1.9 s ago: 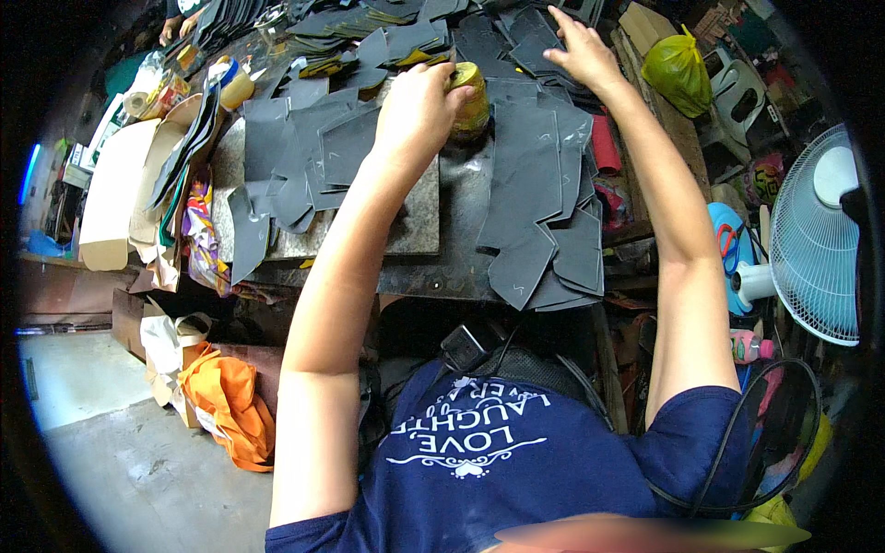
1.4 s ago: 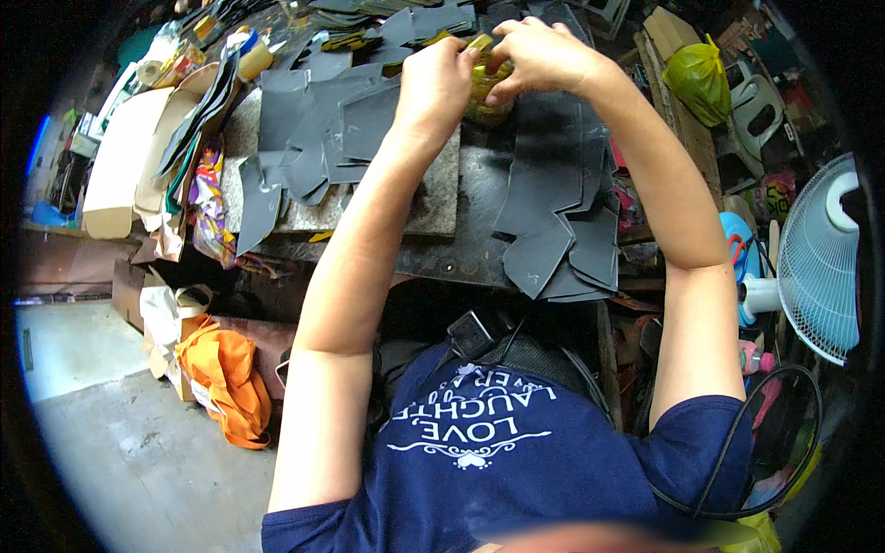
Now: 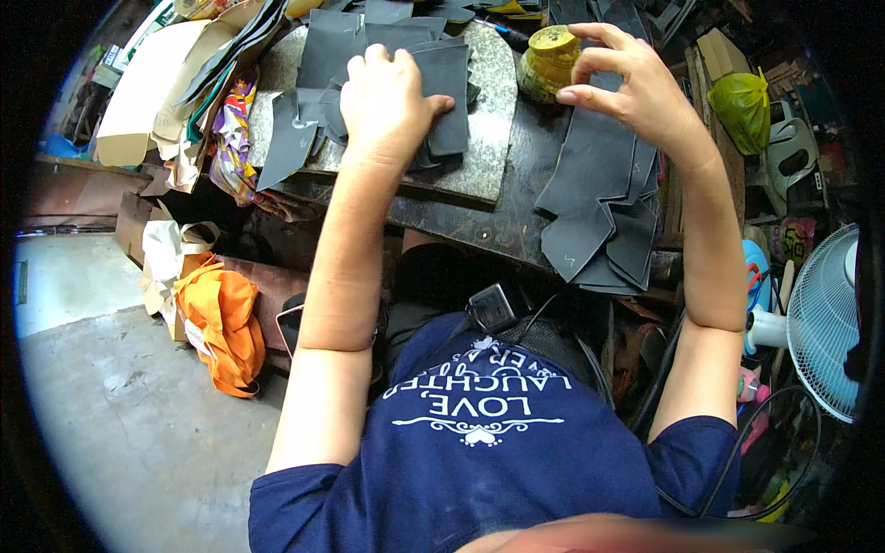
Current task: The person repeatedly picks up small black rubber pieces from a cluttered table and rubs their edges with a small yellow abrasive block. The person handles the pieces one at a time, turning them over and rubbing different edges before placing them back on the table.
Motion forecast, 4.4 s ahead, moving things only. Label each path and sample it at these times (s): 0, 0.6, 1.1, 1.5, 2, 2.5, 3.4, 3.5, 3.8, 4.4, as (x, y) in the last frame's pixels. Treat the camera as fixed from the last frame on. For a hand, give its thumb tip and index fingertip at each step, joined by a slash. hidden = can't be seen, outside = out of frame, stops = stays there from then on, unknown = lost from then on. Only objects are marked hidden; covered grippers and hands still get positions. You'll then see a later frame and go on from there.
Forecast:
black notched rubber piece marked L: (440, 94) (492, 130) (488, 203) (488, 206) (495, 194) (500, 184) (587, 201) (568, 209) stops
black notched rubber piece marked J: hidden (427, 79) (427, 79) (427, 79) (427, 79) (427, 79) (427, 79) (427, 79) (431, 85) (522, 71)
left hand: (448, 89)/(415, 54) (448, 114)/(399, 64) (504, 163)/(496, 157) (498, 159)/(493, 158) (504, 138)/(500, 135) (500, 127)/(497, 127) (580, 146)/(583, 118) (527, 109)/(524, 86) (427, 92)/(384, 57) (478, 71)/(449, 61)
right hand: (570, 94)/(574, 65) (555, 153)/(564, 70) (581, 166)/(559, 128) (586, 191)/(551, 169) (572, 233)/(555, 150) (555, 260)/(524, 225) (662, 180)/(653, 150) (656, 176)/(644, 142) (624, 162)/(608, 127) (642, 171)/(655, 98)

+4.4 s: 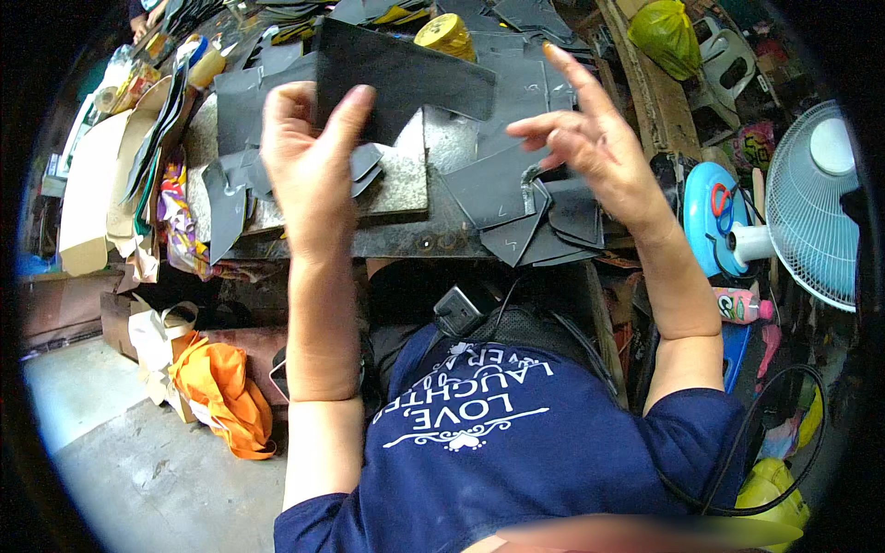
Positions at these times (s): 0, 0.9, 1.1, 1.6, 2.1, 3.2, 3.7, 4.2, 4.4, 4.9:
yellow glue jar lid: (441, 30) (441, 30) (441, 30) (441, 30) (441, 30) (441, 30) (441, 30) (429, 17) (432, 17) (438, 37)
black notched rubber piece marked J: (391, 80) (409, 230) (411, 234) (412, 229) (411, 225) (419, 187) (414, 177) stops
left hand: (362, 92)/(334, 92) (446, 165)/(452, 156) (448, 169)/(458, 158) (446, 169)/(454, 155) (437, 161)/(446, 148) (421, 133)/(420, 122) (434, 72)/(417, 36) (425, 16)/(416, 17) (426, 17)/(417, 16) (429, 97)/(406, 85)
right hand: (552, 131)/(550, 53) (498, 157)/(459, 134) (504, 159)/(465, 140) (506, 148)/(468, 133) (510, 162)/(470, 141) (533, 159)/(500, 153) (547, 86)/(525, 51) (457, 74)/(454, 38) (443, 88)/(452, 49) (474, 86)/(479, 51)

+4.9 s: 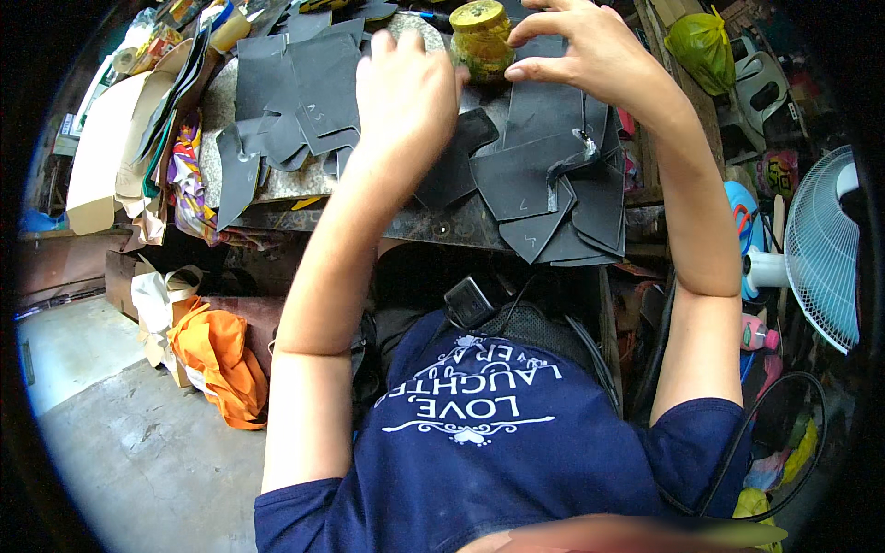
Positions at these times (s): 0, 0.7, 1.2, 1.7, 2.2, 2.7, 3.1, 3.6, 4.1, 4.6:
yellow glue jar lid: (478, 15) (478, 15) (478, 15) (483, 15) (486, 14) (489, 14) outside (493, 14) (481, 16) (481, 16)
black notched rubber piece marked J: (451, 163) (455, 192) (442, 197) (442, 192) (481, 191) (479, 177) stops
black notched rubber piece marked AS: (329, 86) (329, 86) (329, 86) (329, 86) (329, 86) (329, 86) (329, 86) (329, 86) (343, 86) (400, 128)
left hand: (461, 79)/(438, 64) (461, 136)/(464, 118) (448, 136)/(458, 114) (450, 125)/(458, 103) (489, 152)/(487, 132) (499, 32)/(478, 0) outside (481, 20)/(472, 14) (334, 79)/(299, 60) (392, 114)/(317, 48)
right hand: (511, 73)/(518, 38) (536, 111)/(490, 95) (570, 147)/(532, 132) (540, 186)/(497, 171) (640, 162)/(612, 142) (579, 82)/(568, 46) (479, 71)/(485, 32) (521, 61)/(525, 26) (485, 97)/(466, 41) (480, 118)/(476, 21)

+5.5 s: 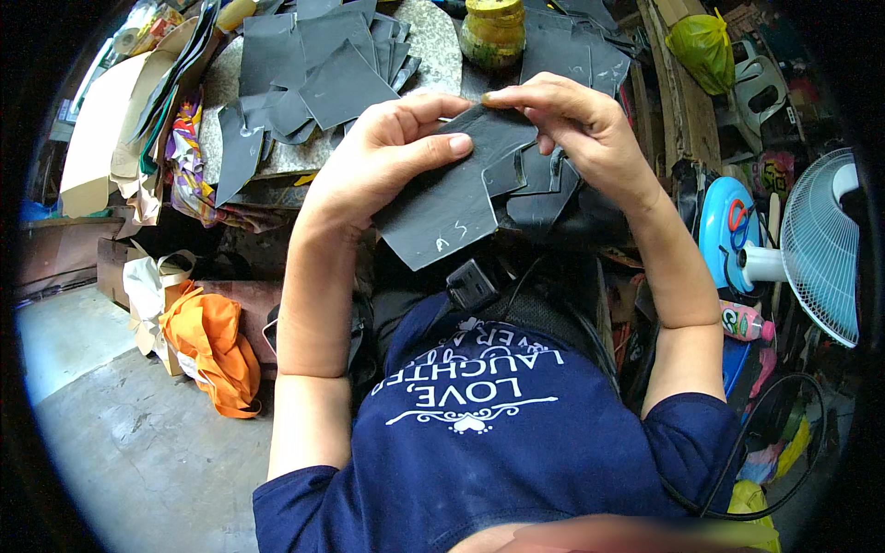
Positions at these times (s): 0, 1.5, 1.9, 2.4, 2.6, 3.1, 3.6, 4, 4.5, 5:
yellow glue jar lid: (494, 4) (494, 4) (494, 4) outside outside outside outside stops
black notched rubber piece marked AS: (447, 194) (486, 58) (512, 75) (485, 80) stops
left hand: (471, 137)/(482, 115) (472, 45)/(492, 27) (504, 52)/(521, 43) (502, 17)/outside outside outside (479, 9)/outside (376, 99)/(368, 90) (342, 118)/(369, 72) (388, 114)/(416, 74)
right hand: (534, 118)/(497, 105) (652, 108)/(643, 71) (629, 107)/(620, 69) (606, 72)/(593, 35) (562, 36)/(554, 4) (496, 34)/(508, 18) (537, 30)/(541, 11) (557, 78)/(543, 28) (522, 107)/(503, 46) (534, 116)/(517, 58)

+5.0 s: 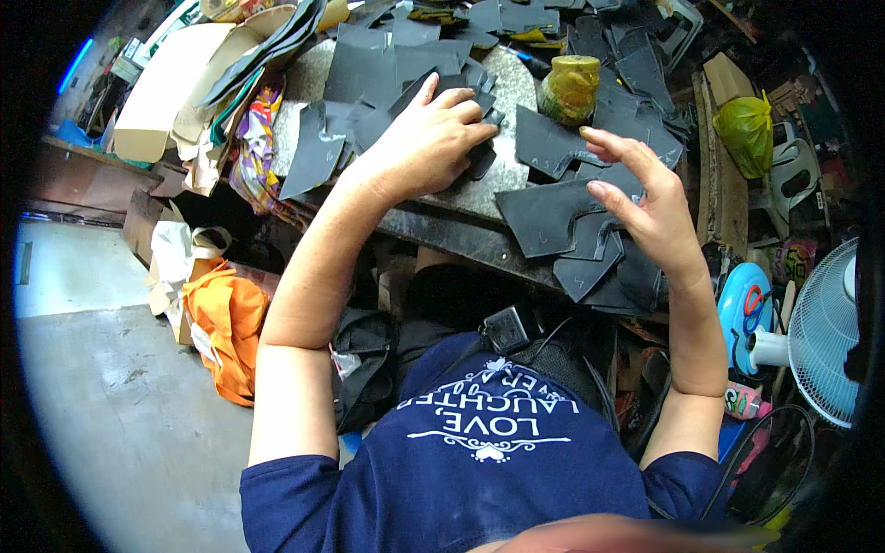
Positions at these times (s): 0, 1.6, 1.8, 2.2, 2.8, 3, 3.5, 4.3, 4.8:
large black notched rubber piece: (445, 111) (510, 204) (507, 204) (497, 193) (378, 72) (380, 44) outside hidden hidden
left hand: (461, 155)/(495, 125) (530, 130)/(534, 127) (530, 128)/(539, 139) (515, 118)/(521, 124) (345, 39)/(344, 30) (345, 31)/(342, 30) outside/(387, 5) (574, 46)/(562, 40) (535, 53)/(526, 40)
right hand: (595, 189)/(591, 134) (582, 211)/(561, 158) (580, 224)/(549, 184) (592, 241)/(560, 218) (647, 225)/(642, 178) (656, 228)/(654, 182) (661, 235)/(661, 187) (585, 108)/(588, 75) (583, 104)/(592, 73)

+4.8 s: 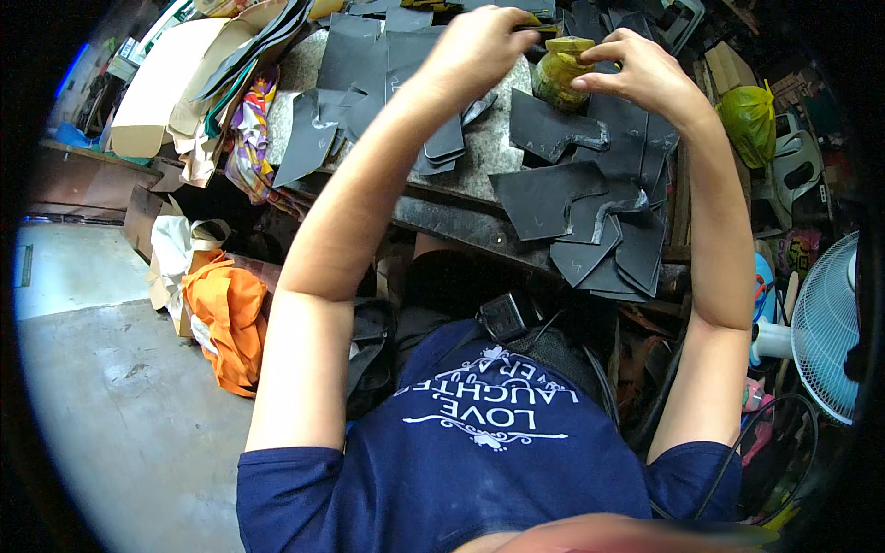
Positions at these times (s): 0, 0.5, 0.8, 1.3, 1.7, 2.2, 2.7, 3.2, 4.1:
black notched rubber piece marked 7L: (412, 69) (430, 81) (481, 123) (496, 214) (493, 226) (502, 211) (503, 201) (547, 193) (534, 199)
black notched rubber piece marked 16: hidden hidden hidden (430, 85) (430, 85) (430, 85) (430, 85) (430, 85) (416, 64)
left hand: (529, 36)/(520, 23) (411, 67)/(400, 22) (455, 101)/(444, 81) (528, 171)/(523, 164) (527, 174)/(531, 170) (522, 145)/(531, 144) (511, 129)/(519, 128) (546, 163)/(549, 138) (412, 76)/(416, 65)
right hand: (579, 87)/(589, 56) (577, 99)/(577, 62) (565, 126)/(580, 48) (563, 166)/(552, 105) (576, 175)/(550, 154) (596, 208)/(568, 155) (583, 253)/(545, 226) (656, 221)/(636, 187) (628, 196)/(605, 158)

